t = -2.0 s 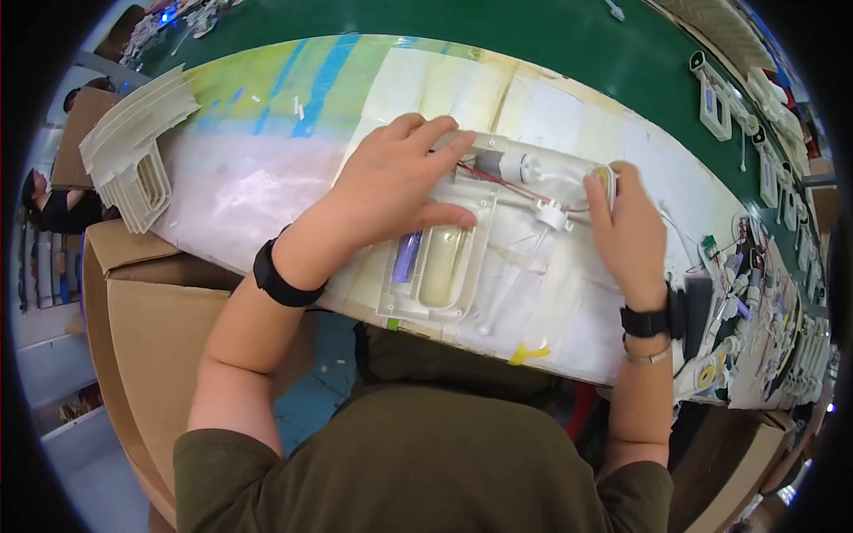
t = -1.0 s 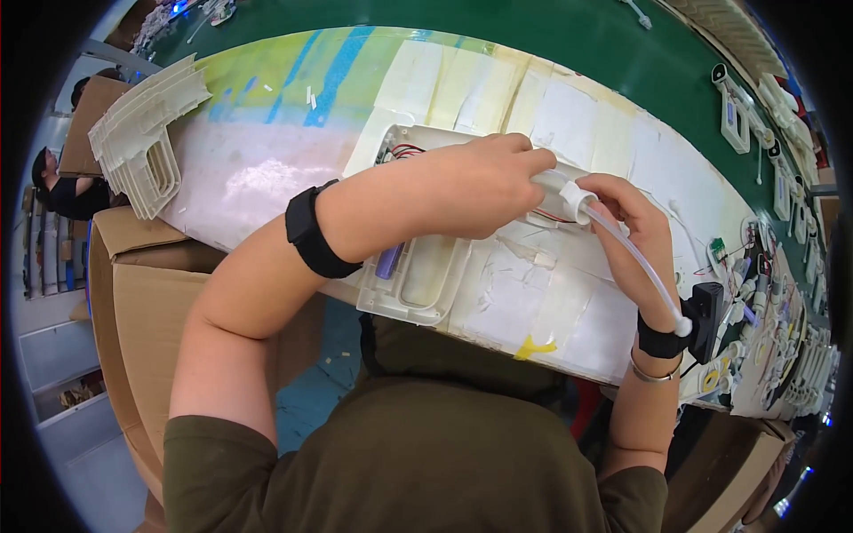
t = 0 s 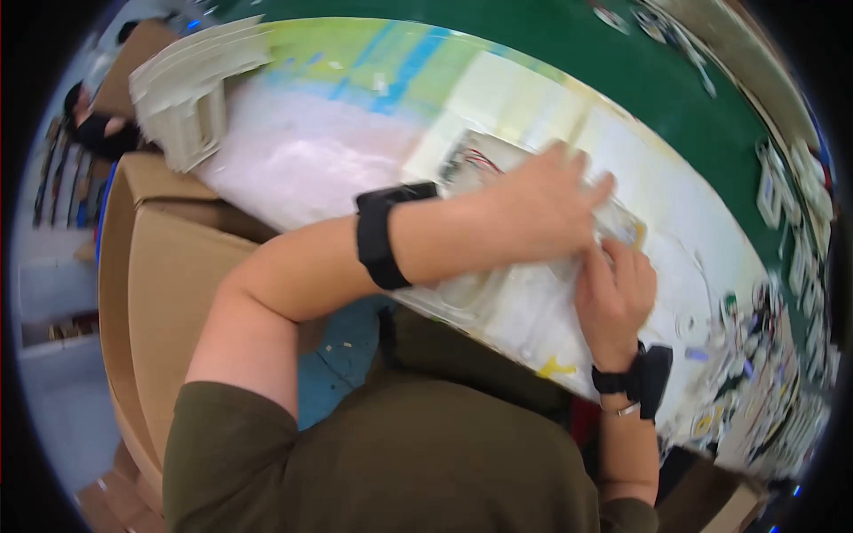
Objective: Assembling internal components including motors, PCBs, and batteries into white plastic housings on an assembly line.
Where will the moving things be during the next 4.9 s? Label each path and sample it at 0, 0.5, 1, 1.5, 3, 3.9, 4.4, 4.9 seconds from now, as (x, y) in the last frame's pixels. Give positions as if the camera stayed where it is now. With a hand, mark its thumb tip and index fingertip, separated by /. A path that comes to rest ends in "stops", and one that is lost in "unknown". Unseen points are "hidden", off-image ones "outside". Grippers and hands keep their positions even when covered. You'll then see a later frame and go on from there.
white plastic toy gun housing: (500, 220) (500, 220) (500, 220) (500, 220) (500, 220) (500, 220) (522, 219) (584, 40)
wired motor, circuit board and battery assembly: (573, 211) (556, 192) (556, 192) (542, 193) (563, 181) (539, 191) (538, 187) (567, 21)
left hand: (567, 228)/(565, 212) (513, 470)/(534, 449) (407, 57)/(420, 62) (282, 17)/(315, 5) (475, 227)/(508, 203) (505, 212)/(511, 197) (476, 310)/(486, 220) (545, 75)/(532, 19)
right hand: (590, 265)/(589, 238) (612, 264)/(603, 232) (593, 232)/(593, 202) (557, 208)/(555, 176) (573, 191)/(576, 172) (545, 208)/(564, 189) (558, 223)/(573, 194) (564, 271)/(575, 249)

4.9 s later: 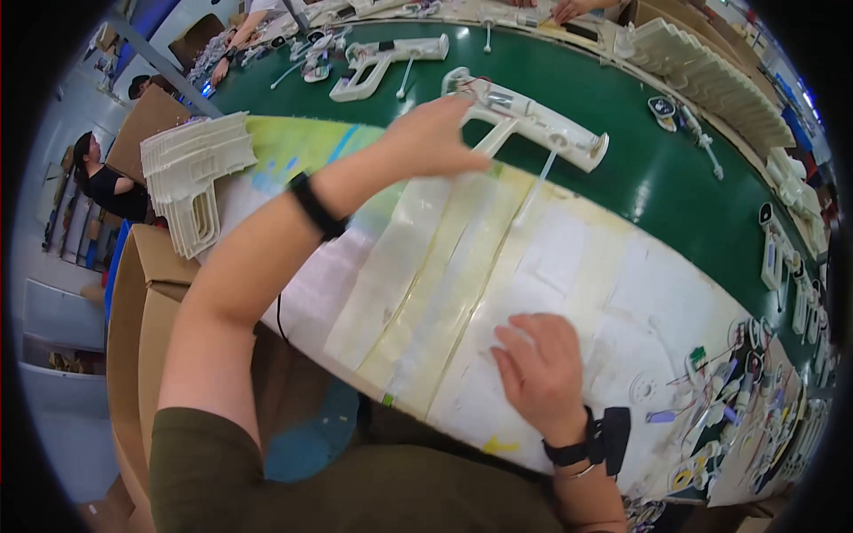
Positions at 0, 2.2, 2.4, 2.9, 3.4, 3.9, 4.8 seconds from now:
white plastic toy gun housing: (513, 120) (706, 205) (706, 205) (706, 205) hidden hidden hidden
wired motor, circuit board and battery assembly: (501, 100) (655, 141) hidden hidden hidden hidden hidden
wired motor, circuit board and battery assembly: hidden (705, 378) (764, 448) (709, 437) (507, 324) (331, 344) (382, 288)
left hand: (481, 163)/(468, 106) (717, 395)/(696, 375) (740, 464)/(791, 407) (775, 403)/(822, 333) (423, 286)/(422, 125) (183, 317)/(155, 186) (319, 257)/(325, 203)
right hand: (503, 350)/(508, 331) (697, 406)/(708, 397) (691, 498)/(745, 444) (660, 458)/(724, 343) (515, 388)/(525, 340) (451, 399)/(441, 351) (436, 330)/(436, 286)

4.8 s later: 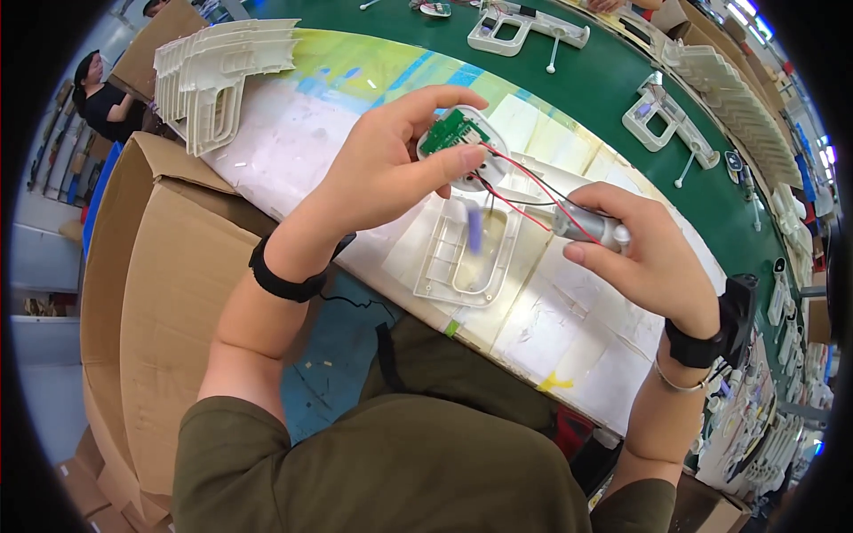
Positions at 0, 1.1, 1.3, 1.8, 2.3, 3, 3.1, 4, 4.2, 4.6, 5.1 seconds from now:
white plastic toy gun housing: (493, 224) (493, 224) (493, 224) (470, 193) (459, 226) stops
wired motor, circuit board and battery assembly: (533, 200) (514, 164) (501, 167) (489, 160) (486, 162) (507, 169) (508, 171) (452, 175) (447, 174) (450, 161) (507, 192)
left hand: (479, 151)/(484, 102) (457, 140)/(457, 114) (435, 158)/(432, 128) (447, 134)/(449, 104) (429, 151)/(431, 118) (472, 218)/(467, 207) (472, 205)/(467, 192) (425, 232)/(431, 210) (417, 226)/(429, 202) (421, 218)/(442, 188) (488, 221)/(508, 189)
right hand: (574, 251)/(573, 212) (545, 194)/(558, 178) (516, 185)/(528, 171) (505, 181)/(518, 166) (505, 179)/(519, 164) (517, 188)/(531, 170) (519, 189)/(531, 168) (470, 187)/(461, 186) (470, 185)/(462, 187) (470, 181)/(463, 183) (593, 276)/(606, 247)

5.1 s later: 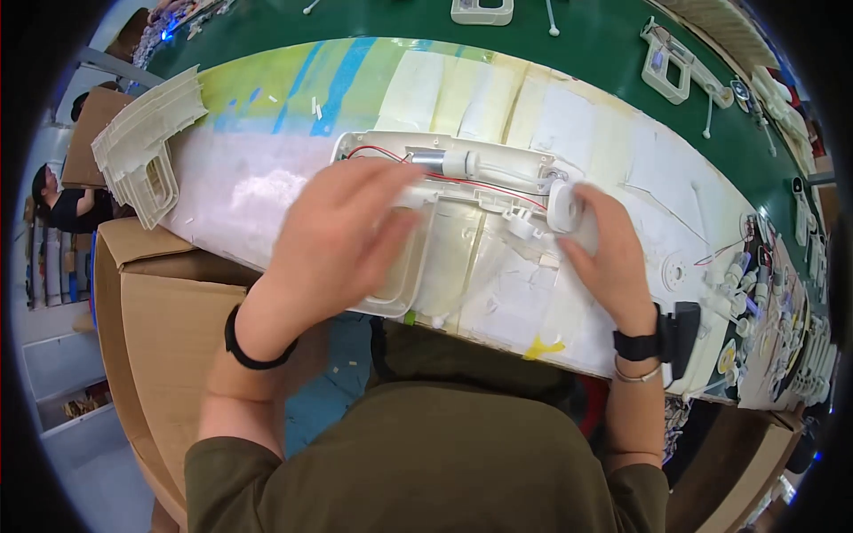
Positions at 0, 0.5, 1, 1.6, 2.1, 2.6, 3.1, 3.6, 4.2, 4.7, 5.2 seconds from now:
white plastic toy gun housing: (429, 200) (429, 200) (429, 200) (439, 213) (443, 235) (409, 235) (409, 235) (409, 235) (409, 235) (409, 235) (415, 180)
wired motor, circuit board and battery assembly: (440, 163) (433, 158) (416, 166) (455, 172) (462, 194) (448, 188) (493, 187) (473, 182) (446, 165) (436, 173) (419, 152)
left hand: (403, 215)/(412, 173) (528, 192)/(515, 183) (522, 179)/(531, 168) (438, 217)/(438, 141) (446, 237)/(448, 154) (444, 219)/(452, 152) (487, 217)/(476, 198) (465, 220)/(481, 178) (409, 200)/(406, 185) (413, 192)/(402, 179) (412, 285)/(391, 210)
right hand: (567, 230)/(575, 194) (590, 142)/(590, 131) (548, 174)/(571, 147) (551, 164)/(571, 179) (561, 194)/(582, 192) (556, 217)/(575, 198) (550, 211)/(534, 186) (521, 227)/(510, 201) (470, 180)/(466, 151) (459, 192)/(458, 168) (512, 210)/(514, 193)

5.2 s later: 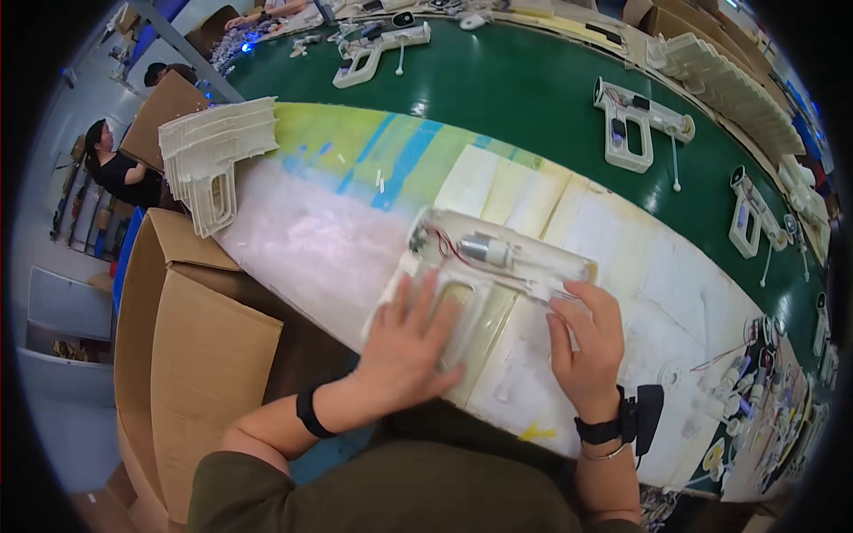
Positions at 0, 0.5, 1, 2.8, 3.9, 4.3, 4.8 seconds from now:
white plastic toy gun housing: (477, 277) (498, 70) (524, 66) stops
wired motor, circuit board and battery assembly: (482, 249) (491, 61) (520, 54) stops
wired motor, circuit board and battery assembly: hidden (807, 235) (807, 235) (807, 235) (808, 239) (822, 284) hidden
left hand: (450, 363)/(448, 296) (475, 112)/(452, 76) outside unknown
right hand: (553, 318)/(558, 305) (538, 329)/(546, 316) (519, 320)/(525, 313) (805, 368)/(809, 361) (792, 246)/(799, 237) unknown

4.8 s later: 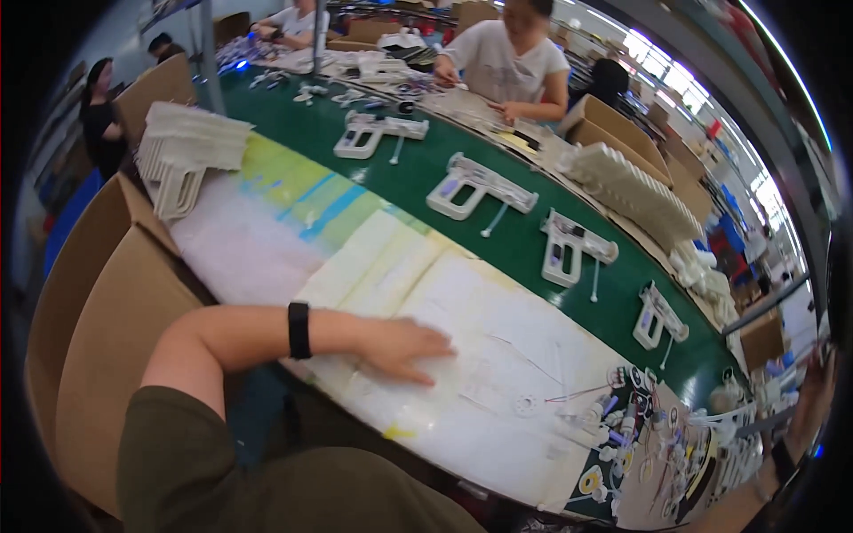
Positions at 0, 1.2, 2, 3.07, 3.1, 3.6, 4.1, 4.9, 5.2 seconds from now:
wired motor, circuit board and battery assembly: hidden (501, 377) (393, 313) (376, 279) stops
left hand: (419, 380)/(445, 350) (399, 307)/(415, 264) (410, 259)/(417, 245) (335, 258)/(342, 237) (337, 259)/(344, 237) (337, 272)/(345, 240) (330, 273)/(340, 234) (334, 259)/(351, 232) (338, 265)/(353, 236)

